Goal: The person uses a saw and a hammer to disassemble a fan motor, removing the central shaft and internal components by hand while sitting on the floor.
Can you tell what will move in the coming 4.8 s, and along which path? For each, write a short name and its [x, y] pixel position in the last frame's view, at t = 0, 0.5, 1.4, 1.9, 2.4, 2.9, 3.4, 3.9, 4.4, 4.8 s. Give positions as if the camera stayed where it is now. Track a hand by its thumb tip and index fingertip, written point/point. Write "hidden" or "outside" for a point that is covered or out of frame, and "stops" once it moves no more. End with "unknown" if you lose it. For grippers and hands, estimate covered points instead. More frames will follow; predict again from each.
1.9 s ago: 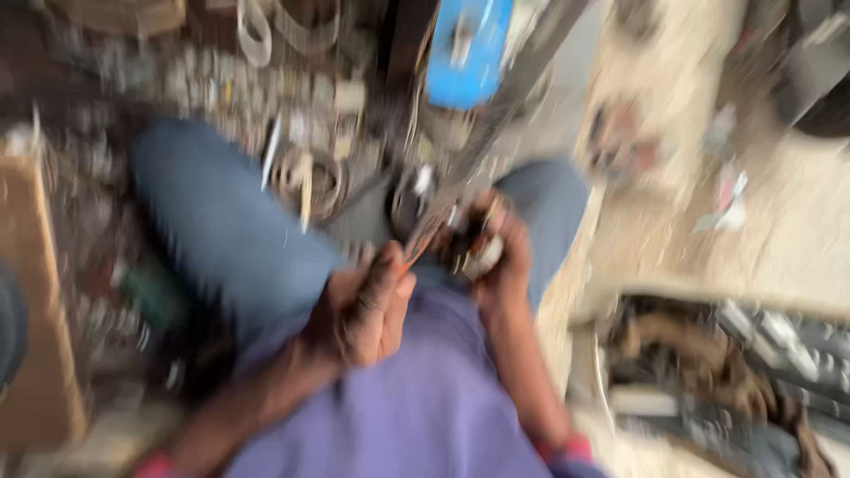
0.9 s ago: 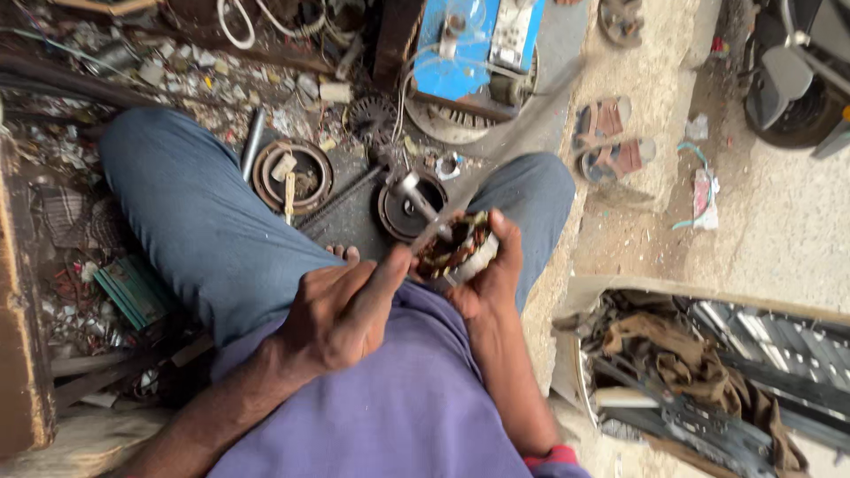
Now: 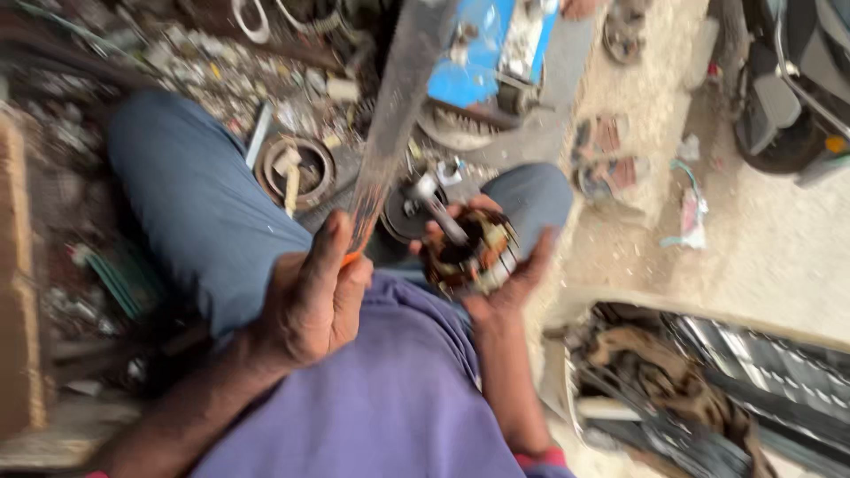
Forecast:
hacksaw blade with orange end: [396, 119] [445, 121] [535, 124] [484, 158] [475, 200] [421, 185] [380, 174] [347, 165] [341, 188] [341, 188]
copper-wound stator with shaft: [470, 252] [449, 248] [469, 222] [461, 258] [460, 245] [473, 233] [482, 223] [491, 247] [460, 243] [463, 247]
left hand: [369, 271]/[341, 221] [386, 269]/[422, 219] [398, 279]/[417, 231] [386, 285]/[384, 229] [398, 282]/[423, 238] [402, 281]/[438, 238] [367, 215]/[374, 150] [335, 175]/[332, 141] [425, 262]/[456, 231] [422, 274]/[435, 227]
right hand: [528, 233]/[471, 213] [474, 231]/[456, 201] [466, 232]/[475, 184] [510, 231]/[462, 202] [503, 221]/[463, 198] [511, 215]/[470, 190] [517, 218]/[474, 200] [551, 229]/[479, 206] [500, 233]/[433, 217] [498, 246]/[443, 210]

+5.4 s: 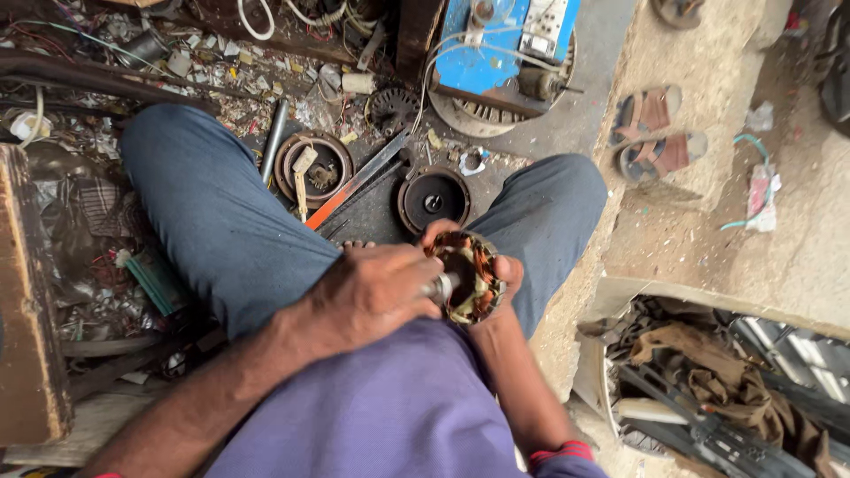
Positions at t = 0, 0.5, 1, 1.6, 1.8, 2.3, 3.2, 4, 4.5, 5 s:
copper-wound stator with shaft: [465, 278] [466, 283] [508, 219] [533, 202] [522, 199] [512, 203] [523, 200] stops
short steel pipe: hidden hidden [544, 241] [544, 241] [541, 241] [559, 217] [532, 226] stops
hammer with rebar handle: [368, 186] [368, 186] [368, 186] [368, 186] [368, 186] [368, 186] [398, 178] [462, 180] [503, 193] [506, 191]
left hand: [432, 314]/[438, 263] [447, 286]/[463, 260] [515, 222]/[516, 202] [536, 222]/[532, 212] [527, 223]/[526, 212] [514, 227]/[523, 215] [381, 198]/[377, 189] [491, 207]/[533, 197] [507, 219]/[558, 216] [522, 218]/[572, 215]
right hand: [500, 263]/[433, 238] [503, 240]/[445, 241] [673, 236]/[663, 207] [557, 282]/[572, 280] [524, 249]/[554, 234] [542, 230]/[560, 214] [511, 226]/[523, 213] [514, 218]/[524, 202] stops

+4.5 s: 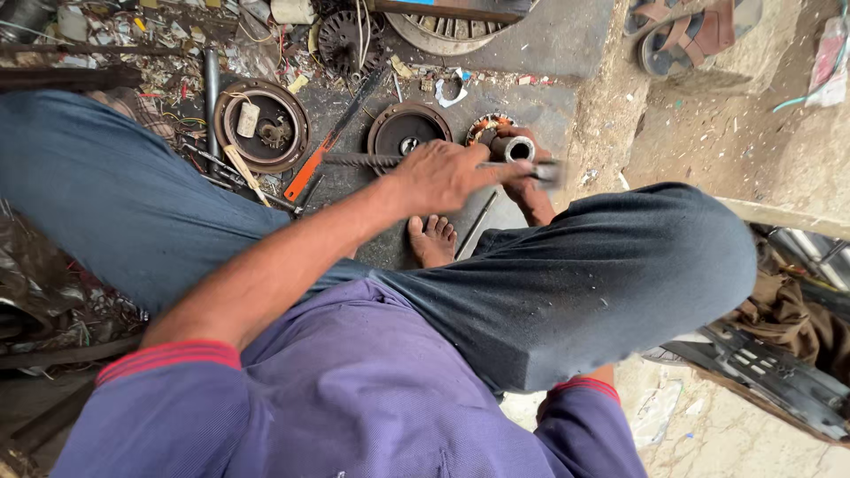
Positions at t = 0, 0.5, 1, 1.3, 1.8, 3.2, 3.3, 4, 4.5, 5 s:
copper-wound stator with shaft: [491, 138] [491, 138] [491, 138] [491, 138] [491, 138] [491, 138] [479, 134] [530, 149] [314, 466] [214, 438]
short steel pipe: [514, 150] [510, 153] [516, 137] [517, 142] [509, 149] [717, 174] stops
hammer with rebar handle: [432, 165] [429, 171] [414, 148] [417, 150] [429, 172] [242, 144] [246, 145] [263, 116] stops
left hand: [462, 173]/[523, 164] [477, 174]/[537, 164] [466, 162]/[523, 148] [469, 175]/[528, 163] [463, 173]/[528, 163] [275, 137]/[277, 134] [275, 132]/[275, 128] [550, 198]/[502, 1] [450, 415]/[316, 263] [354, 410]/[196, 298]
right hand: [487, 159]/[494, 139] [484, 154]/[492, 133] [484, 160]/[494, 139] [483, 160]/[494, 139] [483, 161]/[495, 140] [503, 145]/[513, 130] [496, 139]/[506, 126] [679, 37]/[647, 41] [496, 306]/[504, 193] [441, 263]/[436, 184]

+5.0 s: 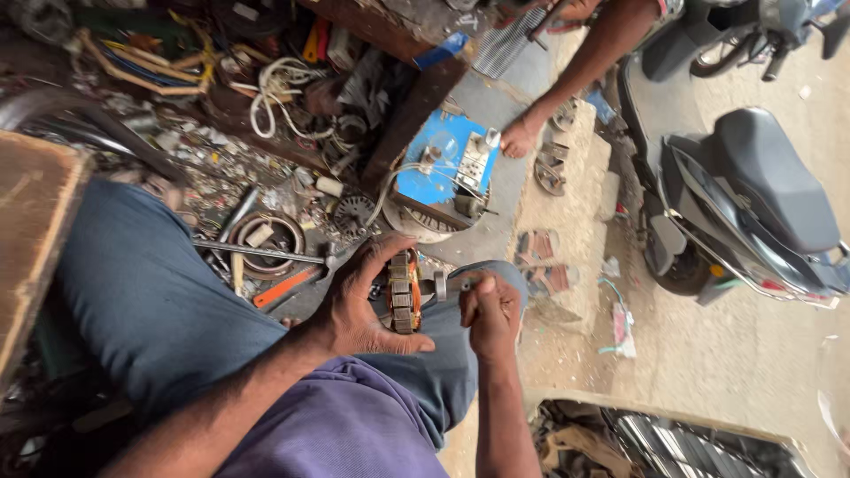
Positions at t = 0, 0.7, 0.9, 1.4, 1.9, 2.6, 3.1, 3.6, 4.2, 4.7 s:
copper-wound stator with shaft: [405, 291] [343, 278] [337, 276] [310, 267] [348, 268] [388, 281] [370, 249] [406, 236] [414, 250] [432, 267]
round brown motor housing: [354, 314] [354, 314] [354, 314] [354, 314] [354, 314] [354, 314] [369, 310] [392, 273] [401, 281] [399, 280]
left hand: [426, 347]/[410, 237] [366, 334]/[338, 228] [357, 328]/[327, 228] [289, 268]/[312, 243] [347, 250]/[354, 245] [388, 305]/[397, 260] [386, 276]/[374, 221] [412, 285]/[422, 182] [410, 285]/[425, 215] [410, 283]/[447, 244]
right hand: [481, 279]/[471, 258] [417, 274]/[406, 245] [447, 273]/[432, 244] [461, 363]/[479, 364] [452, 319]/[460, 317] [492, 277]/[494, 274] [399, 308]/[402, 303] [428, 268]/[430, 256] [441, 264]/[448, 257] [448, 259]/[446, 253]

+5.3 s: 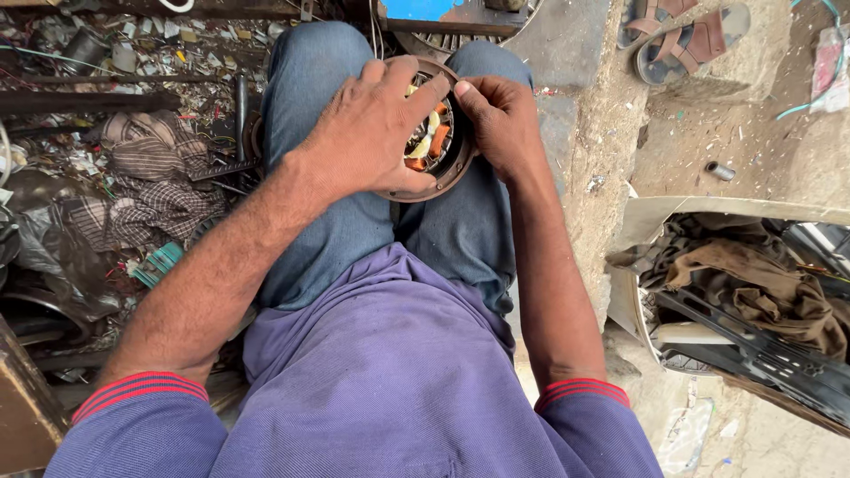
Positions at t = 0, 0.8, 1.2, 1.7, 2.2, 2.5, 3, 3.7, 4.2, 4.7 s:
copper-wound stator with shaft: [422, 133] [417, 136] [417, 135] [416, 138] [404, 133] [407, 136] [410, 136] [421, 130] [430, 142] [411, 142]
hammer with rebar handle: [226, 170] [226, 170] [226, 170] [226, 170] [226, 170] [226, 170] [226, 170] [250, 170] [278, 184] [275, 182]
round brown motor housing: [414, 130] [411, 133] [407, 132] [405, 137] [397, 134] [386, 139] [385, 138] [376, 147] [399, 151] [391, 149]
left hand: [425, 175]/[441, 78] [401, 182]/[453, 89] [402, 179]/[449, 94] [395, 178]/[430, 97] [383, 139]/[359, 30] [376, 137]/[345, 88] [380, 140]/[352, 101] [246, 188]/[249, 179] [300, 159]/[296, 162] [273, 190]/[299, 145]
right hand: [463, 84]/[449, 93] [456, 88]/[449, 93] [455, 93]/[448, 100] [450, 94]/[444, 96] [432, 124]/[439, 99] [419, 140]/[434, 108] [414, 136]/[430, 106] [424, 196]/[443, 90] [406, 191]/[435, 86] [386, 189]/[424, 84]

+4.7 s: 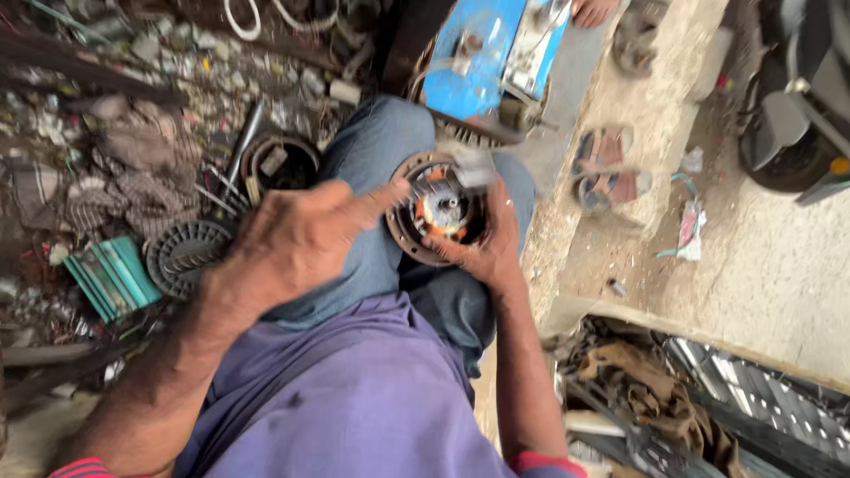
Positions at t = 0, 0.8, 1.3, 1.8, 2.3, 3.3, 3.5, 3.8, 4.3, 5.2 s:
hammer with rebar handle: [359, 210] [207, 180] [149, 221] [195, 171] stops
silver metal rotor ring: [282, 169] [282, 169] [282, 169] [287, 180] [283, 177] [469, 207] [457, 207] [456, 210] [452, 205] [448, 203]
left hand: [350, 215]/[394, 187] [239, 186]/[227, 146] [217, 201]/[217, 191] [330, 193]/[318, 171] [287, 164]/[271, 147] [444, 189]/[458, 171] [425, 181]/[429, 171] [426, 181]/[414, 185] [421, 174]/[410, 176] [371, 146]/[372, 128]
right hand: [426, 240]/[480, 169] [415, 241]/[456, 168] [437, 243]/[450, 170] [516, 282]/[536, 261] [529, 285]/[543, 266] [508, 220]/[509, 201] [494, 213]/[493, 198] [492, 211]/[490, 199] [490, 208]/[495, 194] [452, 245]/[493, 173]

